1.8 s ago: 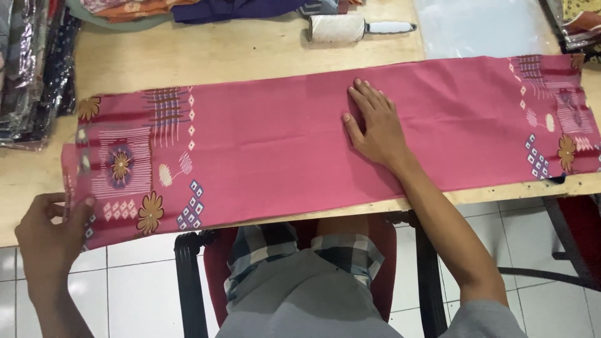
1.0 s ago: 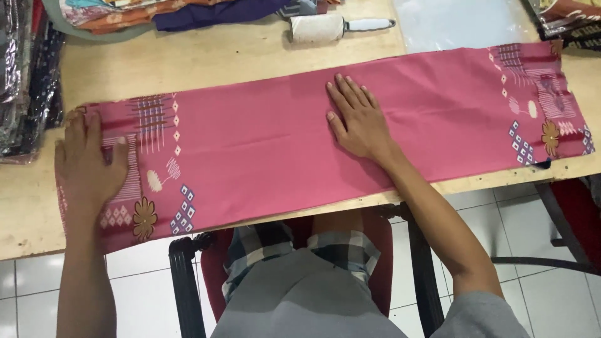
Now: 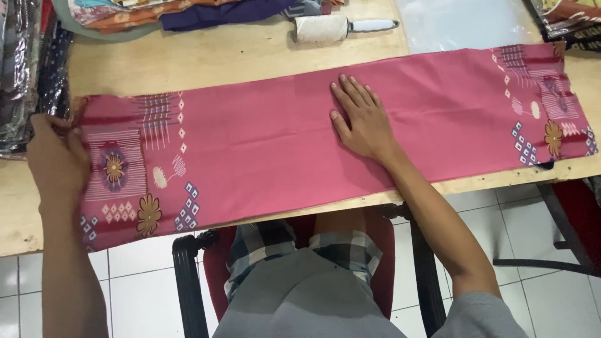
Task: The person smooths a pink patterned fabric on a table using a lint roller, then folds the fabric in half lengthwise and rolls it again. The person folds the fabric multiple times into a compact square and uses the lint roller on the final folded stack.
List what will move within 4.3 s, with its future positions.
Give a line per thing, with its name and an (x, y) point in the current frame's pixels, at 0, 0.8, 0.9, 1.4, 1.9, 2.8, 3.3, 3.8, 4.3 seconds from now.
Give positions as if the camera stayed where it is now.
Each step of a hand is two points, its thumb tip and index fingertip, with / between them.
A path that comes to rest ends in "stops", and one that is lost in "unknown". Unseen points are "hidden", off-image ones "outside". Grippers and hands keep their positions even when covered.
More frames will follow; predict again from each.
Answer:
white lint roller: (334, 28) (334, 28) (334, 28) (334, 28) (336, 27) (346, 159) (377, 178) (311, 184) (255, 191)
left hand: (73, 133)/(61, 127) (104, 174)/(85, 155) (98, 203)/(68, 204) (74, 228)/(63, 233) (196, 155)/(173, 125) (170, 179)/(140, 147) (147, 197)/(120, 165) (121, 206)/(94, 175) (100, 213)/(78, 179)
right hand: (334, 113)/(333, 84) (335, 112)/(335, 83) (335, 112)/(335, 83) (336, 112)/(336, 83) (373, 42)/(366, 15) (353, 205)/(356, 187) (371, 222)/(388, 201) (309, 229)/(322, 207) (258, 239)/(273, 214)

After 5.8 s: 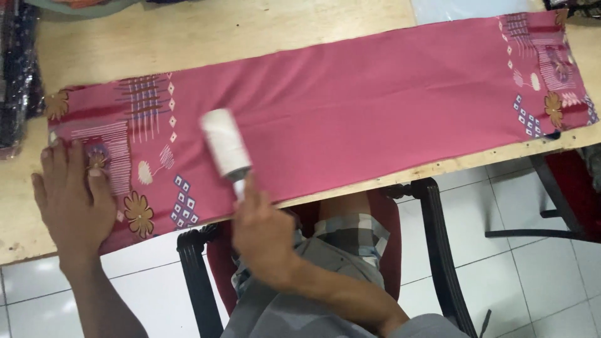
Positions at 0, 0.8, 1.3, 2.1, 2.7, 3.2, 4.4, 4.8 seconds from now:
white lint roller: (230, 153) (228, 141) (266, 135) (244, 165) (304, 155) (294, 173) (320, 167) (387, 147)
left hand: (94, 173)/(77, 141) (223, 175)/(245, 188) (274, 177)/(267, 169) (111, 207)/(84, 171) (117, 210)/(90, 170) (149, 209)/(99, 161) (134, 219)/(101, 177) (134, 221)/(99, 177)
right hand: (239, 202)/(253, 173) (248, 212)/(259, 183) (281, 188)/(283, 160) (258, 209)/(259, 202) (307, 205)/(311, 184) (310, 217)/(312, 186) (326, 214)/(332, 189) (373, 191)/(384, 186)

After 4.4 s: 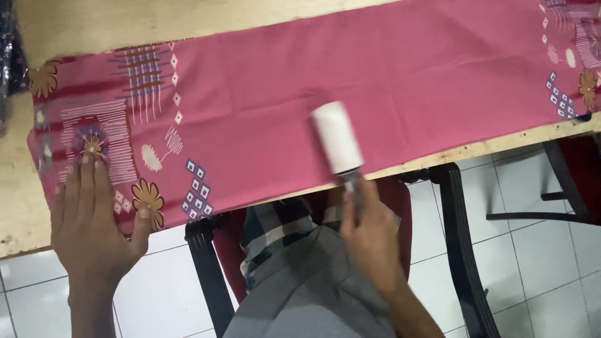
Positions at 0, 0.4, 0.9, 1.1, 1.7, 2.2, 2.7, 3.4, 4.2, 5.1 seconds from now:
white lint roller: (341, 148) (417, 126) (121, 106) (135, 99) (297, 38) (221, 102) (380, 39) (286, 82) (207, 129) (409, 63)
left hand: (141, 207)/(101, 161) (141, 210)/(99, 161) (95, 109)/(73, 70) (104, 108)/(72, 73) (102, 108)/(59, 68) (118, 94)/(57, 63) stops
right hand: (348, 199)/(353, 172) (400, 174)/(411, 169) (148, 154)/(166, 141) (155, 144)/(172, 146) (300, 76)/(314, 82) (238, 136)/(260, 141) (379, 72)/(392, 85) (299, 118)/(319, 121) (229, 160)/(254, 165) (402, 98)/(410, 116)

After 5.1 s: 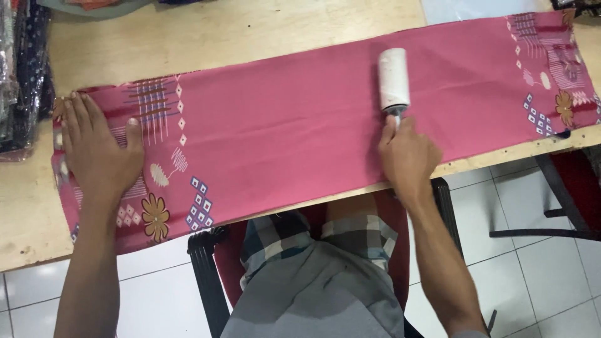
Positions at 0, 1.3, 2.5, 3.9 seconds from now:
white lint roller: (394, 88) (329, 121) (153, 221) (246, 189)
left hand: (132, 121)/(81, 95) (137, 154)/(110, 123) (93, 226)/(77, 192) (154, 154)/(125, 119)
right hand: (390, 119)/(398, 136) (335, 160)/(350, 163) (178, 259)/(203, 247) (266, 226)/(281, 225)

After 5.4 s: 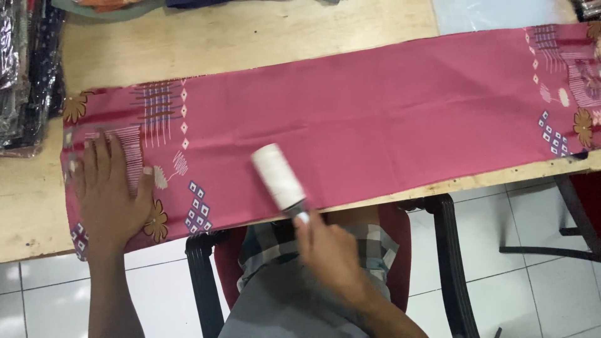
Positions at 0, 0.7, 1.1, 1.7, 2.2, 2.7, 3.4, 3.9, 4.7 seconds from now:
white lint roller: (284, 186) (396, 156) (147, 131) (243, 75) (174, 96) (185, 80) (175, 105) (238, 86) (334, 73)
left hand: (147, 169)/(114, 135) (141, 167)/(111, 136) (103, 128)/(88, 93) (111, 127)/(83, 94) (104, 130)/(75, 94) (100, 133)/(77, 98) (100, 136)/(78, 98) (98, 133)/(76, 95) (184, 137)/(156, 101)
right hand: (300, 222)/(306, 212) (394, 193)/(394, 195) (168, 170)/(181, 167) (251, 106)/(269, 112) (187, 136)/(215, 134) (201, 115)/(218, 117) (188, 134)/(210, 134) (247, 122)/(268, 129) (339, 106)/(354, 117)

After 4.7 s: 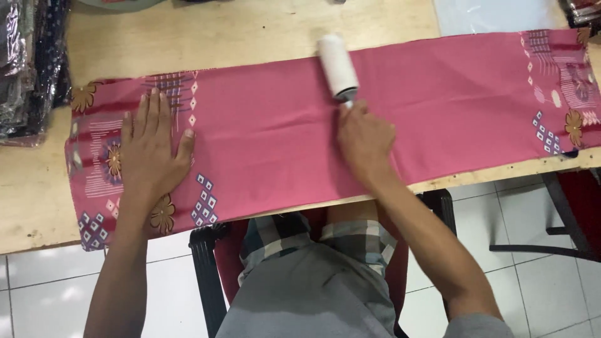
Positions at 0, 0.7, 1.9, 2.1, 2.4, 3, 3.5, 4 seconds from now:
white lint roller: (341, 73) (280, 116) (310, 136) (367, 113) (411, 100) (267, 184) (415, 142) (296, 200)
left hand: (193, 133)/(165, 96) (155, 114)/(118, 81) (159, 153)/(125, 118) (159, 155)/(124, 120) (148, 151)/(122, 118) (164, 177)/(131, 141) stops
right hand: (345, 105)/(359, 117) (292, 148)/(313, 154) (320, 169)/(340, 171) (373, 146)/(390, 156) (408, 135)/(417, 149) (282, 220)/(301, 224) (415, 174)/(420, 191) (320, 230)/(334, 231)

